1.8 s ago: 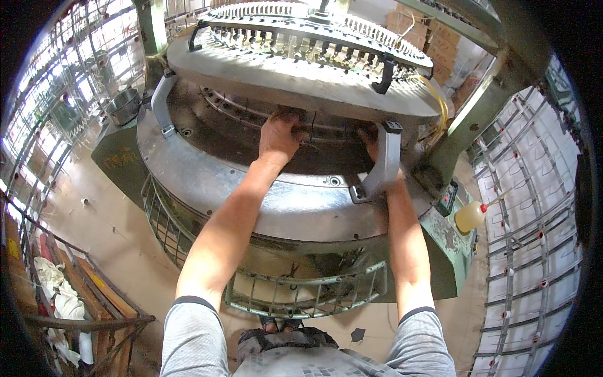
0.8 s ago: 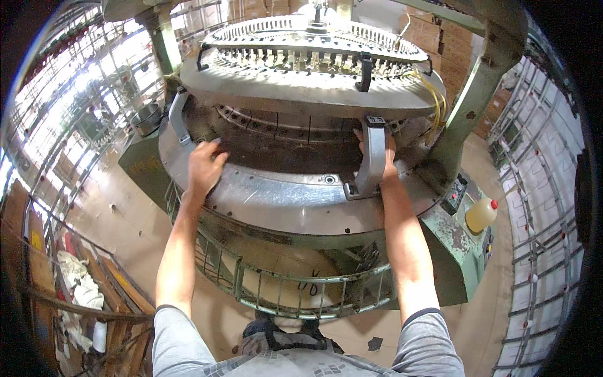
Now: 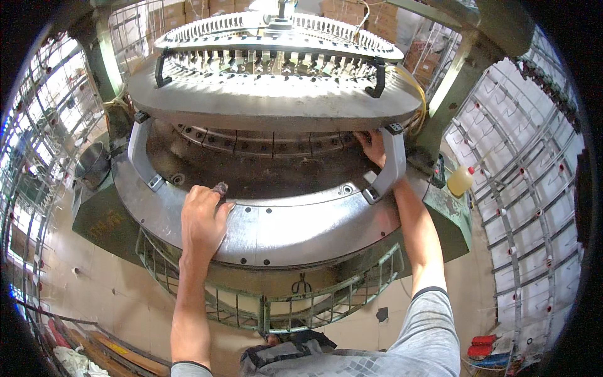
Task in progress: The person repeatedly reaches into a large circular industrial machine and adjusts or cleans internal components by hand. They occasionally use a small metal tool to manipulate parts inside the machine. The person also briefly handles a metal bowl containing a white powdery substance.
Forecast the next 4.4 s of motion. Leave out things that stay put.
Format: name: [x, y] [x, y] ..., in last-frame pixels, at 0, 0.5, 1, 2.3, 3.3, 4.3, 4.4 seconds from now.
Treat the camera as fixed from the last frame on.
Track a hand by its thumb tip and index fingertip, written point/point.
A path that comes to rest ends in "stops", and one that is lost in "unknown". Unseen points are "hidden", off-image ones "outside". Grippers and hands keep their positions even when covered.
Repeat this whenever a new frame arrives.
left hand: [228, 204]/[220, 194] [225, 200]/[213, 197] [221, 200]/[209, 200] [224, 199]/[210, 202] [224, 199]/[210, 203] [224, 200]/[213, 198] [224, 200]/[213, 198]
right hand: [358, 137]/[362, 123] [358, 136]/[361, 127] [354, 143]/[356, 128] [340, 142]/[345, 135] stops

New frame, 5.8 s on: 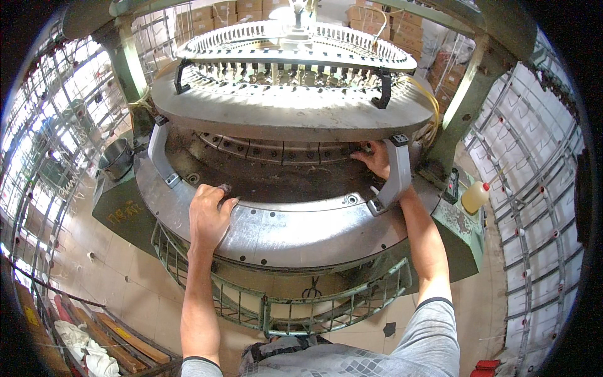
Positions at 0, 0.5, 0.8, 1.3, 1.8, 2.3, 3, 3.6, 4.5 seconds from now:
small dark metal tool: [224, 188] [224, 188] [223, 188] [225, 187] [201, 211] [165, 294] [197, 255] hidden hidden
small shiny metal part: hidden hidden hidden hidden [395, 134] [113, 132] hidden hidden hidden
left hand: [234, 200]/[223, 199] [233, 199]/[224, 196] [233, 200]/[223, 197] [231, 201]/[224, 195] [208, 224]/[201, 210] [170, 300]/[167, 295] [199, 257]/[199, 256] [204, 241]/[197, 237] [204, 244]/[197, 240]
right hand: [355, 152]/[361, 143] [355, 151]/[360, 142] [353, 152]/[359, 143] [386, 141]/[384, 141] [418, 129]/[402, 129] [110, 133]/[117, 142] [249, 182]/[257, 178] [346, 146]/[355, 143] [340, 151]/[350, 147]

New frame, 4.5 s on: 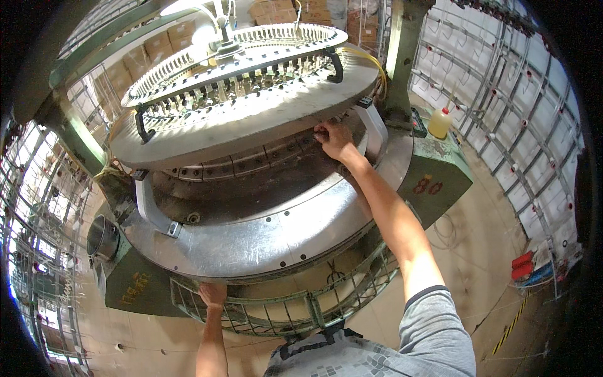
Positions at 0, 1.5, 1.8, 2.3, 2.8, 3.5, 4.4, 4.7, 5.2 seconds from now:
right hand: [310, 136]/[317, 128] [314, 133]/[319, 126] [309, 139]/[314, 130] [312, 135]/[316, 127] [314, 134]/[319, 125] [314, 136]/[317, 127] [319, 129]/[316, 130] [302, 143]/[308, 136] [303, 145]/[306, 135]

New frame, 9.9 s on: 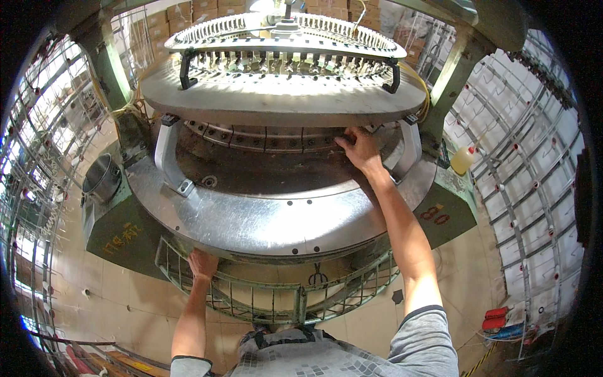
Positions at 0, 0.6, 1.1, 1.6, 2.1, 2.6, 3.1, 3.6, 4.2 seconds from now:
small dark metal tool: hidden hidden hidden [214, 260] [229, 158] hidden hidden hidden hidden
left hand: [212, 249]/[207, 250] [211, 251]/[207, 251] [216, 248]/[210, 252] [218, 261]/[214, 261] [236, 165]/[230, 154] [241, 142]/[241, 131] [243, 140]/[238, 129] [242, 141]/[238, 134] [240, 143]/[238, 137]
right hand: [338, 139]/[344, 132] [361, 125]/[355, 132] [325, 139]/[332, 135] [329, 130]/[335, 128] [322, 124]/[323, 136] [315, 128]/[316, 134] [311, 137]/[320, 135] [311, 141]/[317, 137] [311, 144]/[315, 137]

